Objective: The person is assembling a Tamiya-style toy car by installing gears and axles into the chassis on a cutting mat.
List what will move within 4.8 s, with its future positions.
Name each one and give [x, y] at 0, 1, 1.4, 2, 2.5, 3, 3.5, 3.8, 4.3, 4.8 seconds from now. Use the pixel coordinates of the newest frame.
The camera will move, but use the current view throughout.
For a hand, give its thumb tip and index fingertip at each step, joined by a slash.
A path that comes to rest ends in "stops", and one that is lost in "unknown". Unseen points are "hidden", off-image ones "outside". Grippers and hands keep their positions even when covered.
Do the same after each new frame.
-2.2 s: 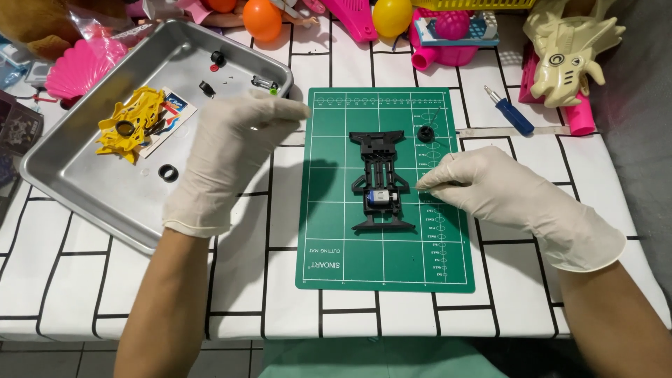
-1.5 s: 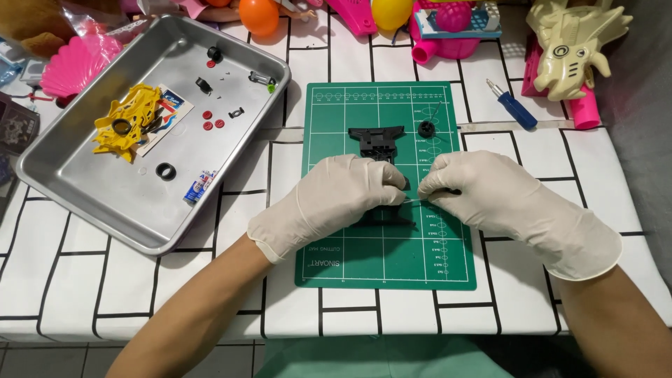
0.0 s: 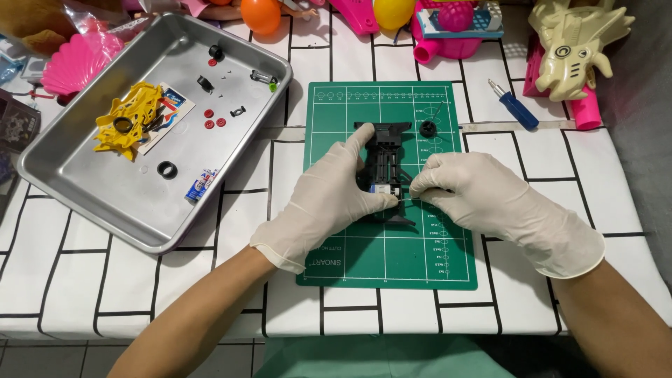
black toy car chassis: [384, 173] [377, 145] [367, 139] [367, 141] [368, 145] [370, 148] stops
metal axle with black wheel: [410, 194] [412, 174] [416, 171] [404, 174] [401, 177] [399, 182] [397, 182] hidden hidden hidden
left hand: [398, 201]/[372, 127] [397, 181]/[396, 150] [389, 171]/[388, 145] [389, 169]/[389, 144] [390, 173]/[387, 150] [389, 179]/[384, 157] [396, 183]/[383, 160] [395, 182]/[380, 161] [397, 184]/[383, 159] [400, 183]/[387, 157]
right hand: [422, 194]/[410, 195] [420, 178]/[410, 172] [423, 170]/[411, 168] [413, 175]/[401, 167] [413, 177]/[399, 170] [406, 184]/[400, 175] [406, 173]/[396, 177] [405, 175]/[388, 175] [398, 179]/[389, 181] [396, 180]/[388, 187]

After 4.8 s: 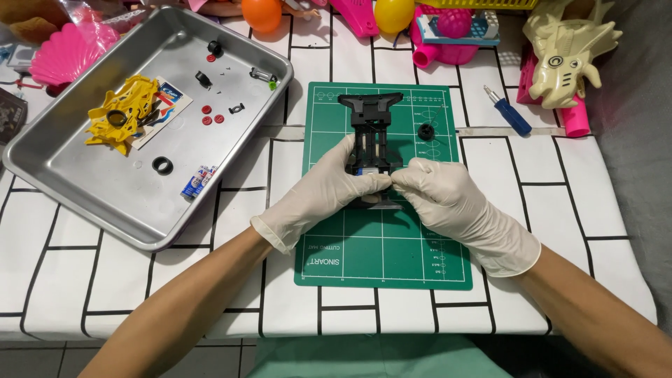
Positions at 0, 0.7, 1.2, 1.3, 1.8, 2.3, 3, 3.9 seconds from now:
black toy car chassis: [371, 151] [370, 147] [367, 145] [367, 145] [368, 147] [369, 147] [362, 141] [367, 148]
metal axle with black wheel: hidden [396, 181] [398, 178] [398, 179] [392, 181] [394, 184] [410, 172] [398, 182]
right hand: [396, 181]/[388, 187] [400, 177]/[394, 177] [400, 178]/[394, 177] [400, 176]/[395, 176] [398, 176]/[386, 174] [400, 181]/[387, 182] [398, 183]/[395, 166] [399, 176]/[399, 187]

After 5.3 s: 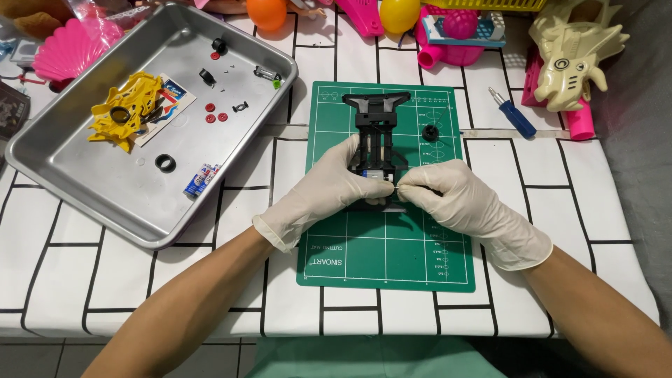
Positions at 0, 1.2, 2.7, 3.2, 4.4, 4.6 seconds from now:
right hand: [397, 185]/[400, 199] [402, 183]/[405, 198] [408, 181]/[403, 169] stops

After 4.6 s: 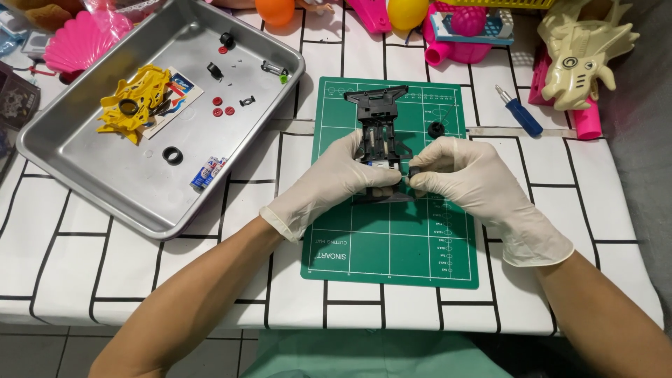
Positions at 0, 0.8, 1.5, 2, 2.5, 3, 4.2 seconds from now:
black toy car chassis: [379, 144] [378, 142] [379, 142] [380, 144] [381, 140] [400, 146] [418, 137]
left hand: [407, 179]/[394, 154] [408, 177]/[391, 154] [407, 178]/[391, 155] [409, 182]/[394, 158] [410, 172]/[393, 152] [419, 182]/[414, 154] [222, 74]/[218, 52]
right hand: [403, 183]/[408, 169] [411, 179]/[412, 162] [411, 182]/[411, 161] [407, 185]/[407, 165] [409, 177]/[416, 152] [401, 168]/[398, 137] [413, 162]/[414, 132]

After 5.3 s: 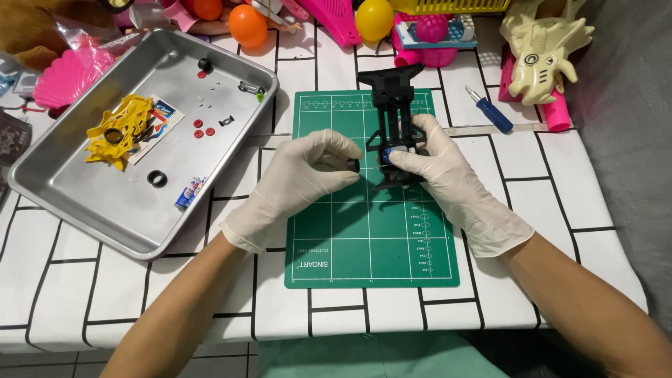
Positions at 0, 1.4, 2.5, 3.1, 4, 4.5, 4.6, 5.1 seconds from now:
left hand: [360, 179]/[362, 150] [368, 183]/[363, 159] [368, 179]/[364, 155] [365, 178]/[365, 156] [372, 171]/[365, 147] [369, 177]/[364, 156] [369, 177]/[364, 156] [365, 173]/[361, 161]

